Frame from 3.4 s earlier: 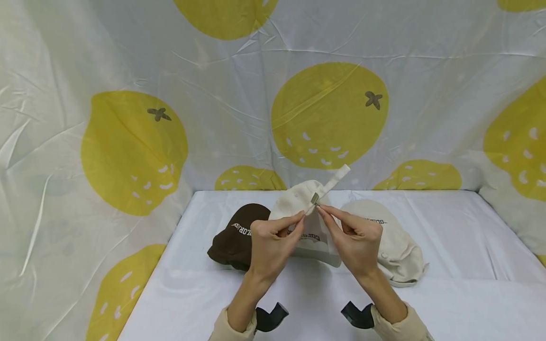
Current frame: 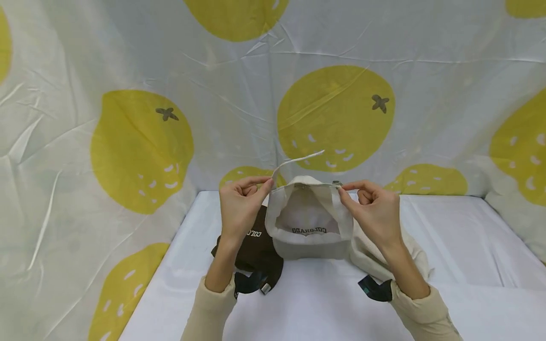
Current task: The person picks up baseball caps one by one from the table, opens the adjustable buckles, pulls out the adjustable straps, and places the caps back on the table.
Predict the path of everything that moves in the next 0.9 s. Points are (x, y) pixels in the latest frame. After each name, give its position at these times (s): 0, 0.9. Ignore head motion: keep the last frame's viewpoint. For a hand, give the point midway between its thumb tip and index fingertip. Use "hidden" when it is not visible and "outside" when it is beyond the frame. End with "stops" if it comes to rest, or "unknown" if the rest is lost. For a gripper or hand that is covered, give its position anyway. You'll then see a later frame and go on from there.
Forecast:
light beige COLORADO baseball cap: (308, 218) (307, 181)
left hand: (267, 181) (271, 143)
right hand: (335, 191) (331, 153)

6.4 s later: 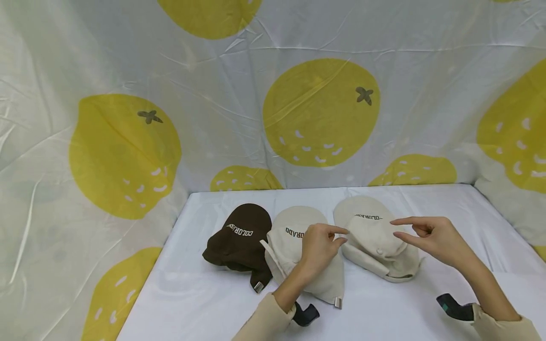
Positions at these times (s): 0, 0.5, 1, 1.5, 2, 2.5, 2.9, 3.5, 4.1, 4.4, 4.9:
cream COLORADO baseball cap: (377, 239) (377, 239) (376, 239) (377, 239) (379, 241) (389, 252) (393, 266) (378, 273) (353, 268) (340, 264) (321, 255)
left hand: (343, 236) (360, 242) (362, 245) (362, 244) (365, 239) (366, 233) (359, 233) (342, 234) (311, 227) (305, 224) (292, 215)
right hand: (390, 232) (395, 245) (395, 252) (393, 254) (399, 243) (410, 237) (413, 240) (408, 245) (376, 240) (366, 237) (367, 238)

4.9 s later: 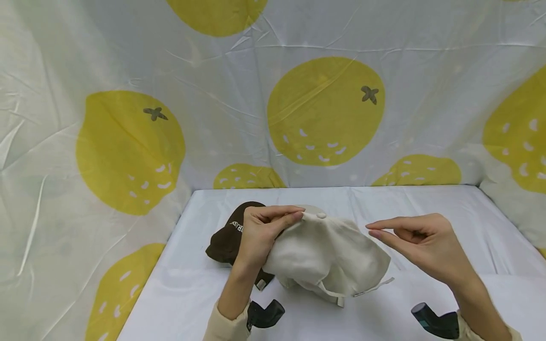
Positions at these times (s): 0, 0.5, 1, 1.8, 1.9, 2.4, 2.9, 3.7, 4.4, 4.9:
cream COLORADO baseball cap: (326, 253) (313, 245) (307, 242) (313, 242) (323, 242) (343, 237) (367, 262) (352, 264) (342, 269) (341, 268)
left hand: (297, 214) (281, 206) (268, 203) (283, 209) (289, 212) (295, 215) (317, 232) (319, 231) (349, 254) (348, 254)
right hand: (371, 237) (376, 254) (374, 262) (404, 240) (420, 228) (468, 213) (450, 221) (393, 235) (359, 253) (356, 260)

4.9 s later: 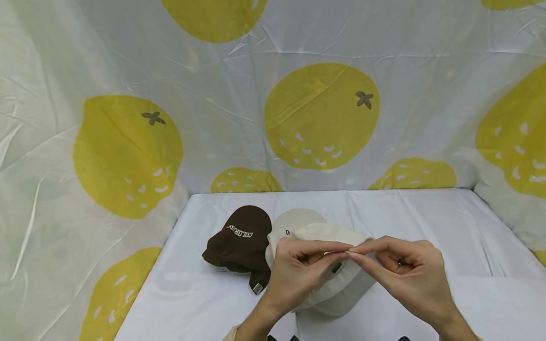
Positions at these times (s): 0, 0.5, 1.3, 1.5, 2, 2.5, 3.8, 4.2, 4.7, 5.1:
cream COLORADO baseball cap: (336, 268) (337, 269) (334, 273) (333, 273) (333, 274) (331, 273) (326, 280) stops
left hand: (343, 254) (340, 256) (335, 259) (337, 260) (333, 259) (320, 249) (309, 239) (307, 239) (306, 239) (300, 236)
right hand: (350, 260) (360, 249) (345, 262) (343, 267) (343, 264) (344, 262) (345, 263) (345, 263) (344, 266) (349, 267)

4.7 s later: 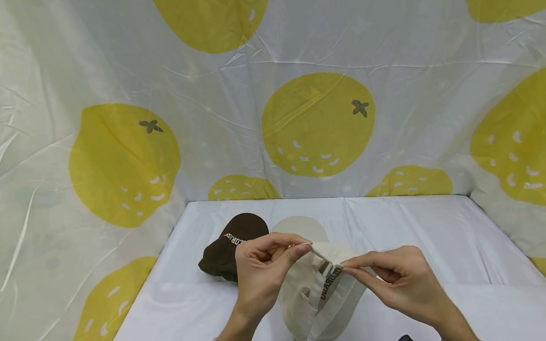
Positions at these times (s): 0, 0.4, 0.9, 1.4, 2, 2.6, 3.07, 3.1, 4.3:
cream COLORADO baseball cap: (322, 290) (324, 291) (312, 305) (318, 302) (345, 292) (359, 283) (358, 283) (357, 284) (349, 286)
left hand: (303, 247) (296, 244) (261, 232) (266, 234) (277, 238) (294, 234) (318, 242) (319, 243) (333, 247)
right hand: (341, 275) (346, 275) (336, 282) (336, 281) (351, 260) (374, 242) (372, 241) (371, 241) (359, 246)

